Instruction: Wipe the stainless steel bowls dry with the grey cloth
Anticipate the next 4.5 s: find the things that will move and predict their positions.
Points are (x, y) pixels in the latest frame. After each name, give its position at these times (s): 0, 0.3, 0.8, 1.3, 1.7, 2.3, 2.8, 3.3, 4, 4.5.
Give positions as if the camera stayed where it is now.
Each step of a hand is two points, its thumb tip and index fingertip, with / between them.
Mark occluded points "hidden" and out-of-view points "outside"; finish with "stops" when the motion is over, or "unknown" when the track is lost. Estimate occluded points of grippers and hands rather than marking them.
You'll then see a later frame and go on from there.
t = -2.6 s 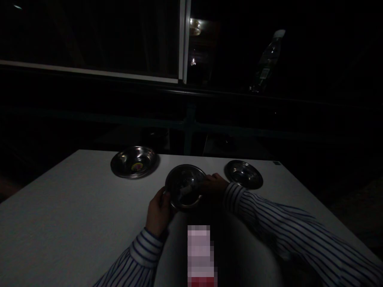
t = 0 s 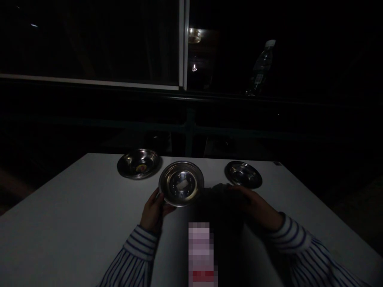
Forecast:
steel bowl with pale label mark: (181, 183) (185, 186) (201, 191) (208, 181) (207, 179) (205, 169) (215, 170) stops
small plain steel bowl: (243, 174) (243, 174) (243, 174) (243, 174) (243, 174) (243, 174) (243, 174) (243, 174) (245, 170) (215, 162)
grey cloth: (220, 199) (249, 225) (251, 221) stops
left hand: (166, 193)/(162, 186) (169, 194)/(168, 187) (182, 198)/(177, 188) unknown
right hand: (232, 201)/(224, 192) (250, 220)/(241, 200) (248, 217)/(242, 199) (226, 187)/(222, 192) (220, 175)/(216, 174) (214, 167)/(214, 165) (256, 165)/(250, 162) (261, 174)/(255, 175) (262, 171)/(257, 170) (230, 160)/(226, 161)

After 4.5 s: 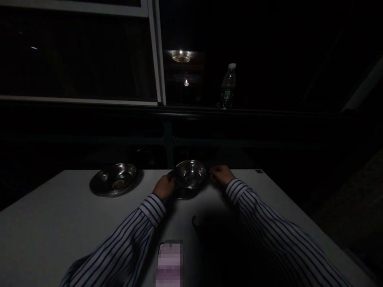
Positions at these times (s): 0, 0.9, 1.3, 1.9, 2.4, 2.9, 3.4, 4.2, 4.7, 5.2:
steel bowl with pale label mark: (184, 194) (180, 195) (181, 195) (185, 194) (220, 192) (228, 191) hidden hidden hidden hidden
small plain steel bowl: (191, 175) (181, 182) (182, 182) (187, 182) (219, 182) (225, 181) stops
left hand: (176, 178)/(179, 179) (170, 186)/(171, 186) (168, 183)/(168, 182) (172, 184)/(173, 182) (207, 183)/(203, 183) (211, 180)/(210, 179) (176, 196)/(176, 196) (149, 271)/(155, 258) (150, 257)/(157, 244) (135, 249)/(143, 246)
right hand: (208, 172)/(205, 173) (200, 180)/(200, 180) (200, 182)/(200, 180) (204, 180)/(204, 182) (234, 182)/(233, 184) (243, 180)/(243, 178) (234, 250)/(223, 219) (192, 277)/(188, 256) unknown

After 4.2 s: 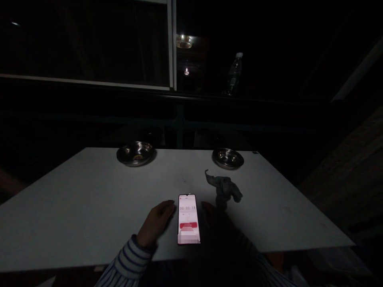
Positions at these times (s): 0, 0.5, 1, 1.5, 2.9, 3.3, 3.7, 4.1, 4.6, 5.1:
steel bowl with yellow sticker: (136, 153) (136, 153) (136, 153) (136, 153) (134, 142) (161, 154) (179, 164) (183, 165) (176, 156) hidden
grey cloth: (224, 189) (224, 189) (224, 189) (224, 189) hidden hidden (222, 184) (224, 174) (201, 154) (186, 156)
left hand: (176, 205)/(176, 202) (175, 198)/(177, 194) (164, 194)/(167, 195) (124, 167)/(127, 168) (117, 148)/(117, 151) (145, 156)/(145, 152) (169, 166)/(167, 163) (174, 169)/(170, 167) (192, 156)/(196, 157) (174, 150)/(164, 146)

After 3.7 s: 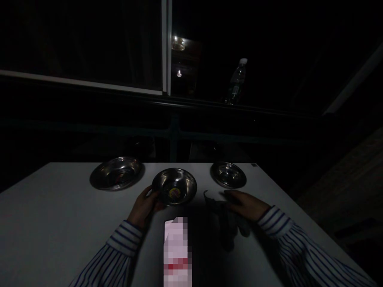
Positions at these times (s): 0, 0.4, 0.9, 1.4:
grey cloth: (228, 217) (228, 203) (204, 187) (185, 190)
left hand: (161, 192)/(158, 185) (167, 194)/(162, 190) (193, 186)/(195, 184) (168, 178)/(155, 168)
right hand: (227, 207)/(223, 193) (237, 202)/(228, 187) (219, 185)/(212, 171) (204, 180)/(197, 172)

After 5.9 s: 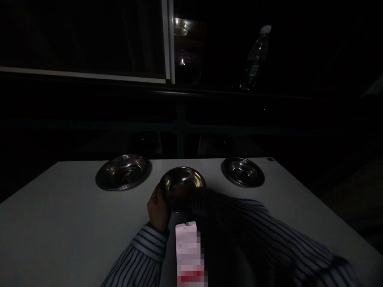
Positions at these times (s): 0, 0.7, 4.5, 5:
grey cloth: (178, 199) (169, 194) (188, 196) (196, 187)
left hand: (161, 189)/(163, 183) (158, 189)/(161, 183) (154, 192)/(152, 183) (155, 192)/(152, 182)
right hand: (171, 195)/(170, 190) (165, 197)/(162, 194) (172, 201)/(166, 199) (187, 208)/(179, 202)

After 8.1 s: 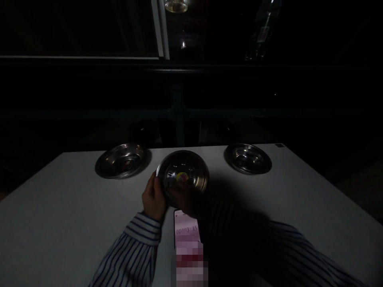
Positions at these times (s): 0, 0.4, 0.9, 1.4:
grey cloth: (172, 191) (165, 176) (169, 193) (167, 188)
right hand: (170, 192)/(165, 185) (171, 182)/(166, 177) (171, 195)/(166, 193) (166, 195)/(162, 192)

